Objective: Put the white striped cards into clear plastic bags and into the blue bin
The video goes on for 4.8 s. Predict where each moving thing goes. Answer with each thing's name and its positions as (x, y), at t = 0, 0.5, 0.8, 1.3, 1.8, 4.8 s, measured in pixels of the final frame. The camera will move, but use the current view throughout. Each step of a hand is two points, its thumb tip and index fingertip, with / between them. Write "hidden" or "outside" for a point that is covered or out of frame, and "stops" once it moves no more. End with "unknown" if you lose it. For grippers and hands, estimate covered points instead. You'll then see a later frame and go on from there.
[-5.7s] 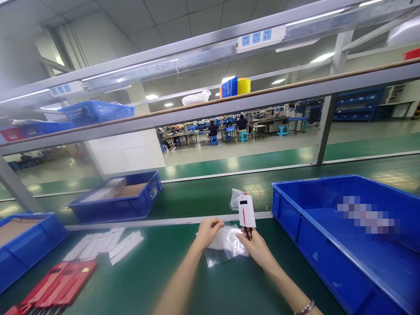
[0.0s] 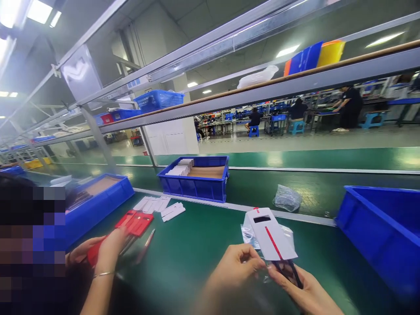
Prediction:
white card with red stripe and black handles: (271, 235) (278, 241) (274, 242) hidden hidden hidden
single clear plastic bag: (264, 270) (280, 281) (274, 275) (267, 271) (272, 281) (278, 299)
left hand: (267, 261)/(260, 269) (283, 272)/(268, 277) (275, 263)/(268, 277) (260, 260)/(254, 263) (265, 270)/(259, 274) (274, 289)/(272, 297)
right hand: (268, 266)/(270, 276) (282, 275)/(269, 274) (277, 275)/(269, 275) unknown

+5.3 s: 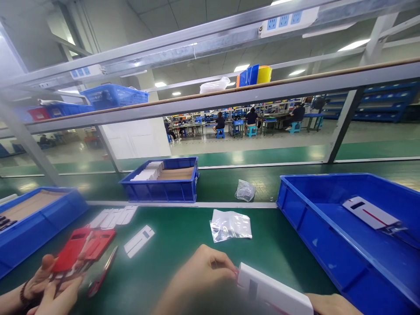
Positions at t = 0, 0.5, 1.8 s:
single clear plastic bag: (236, 283) (241, 279) (217, 252)

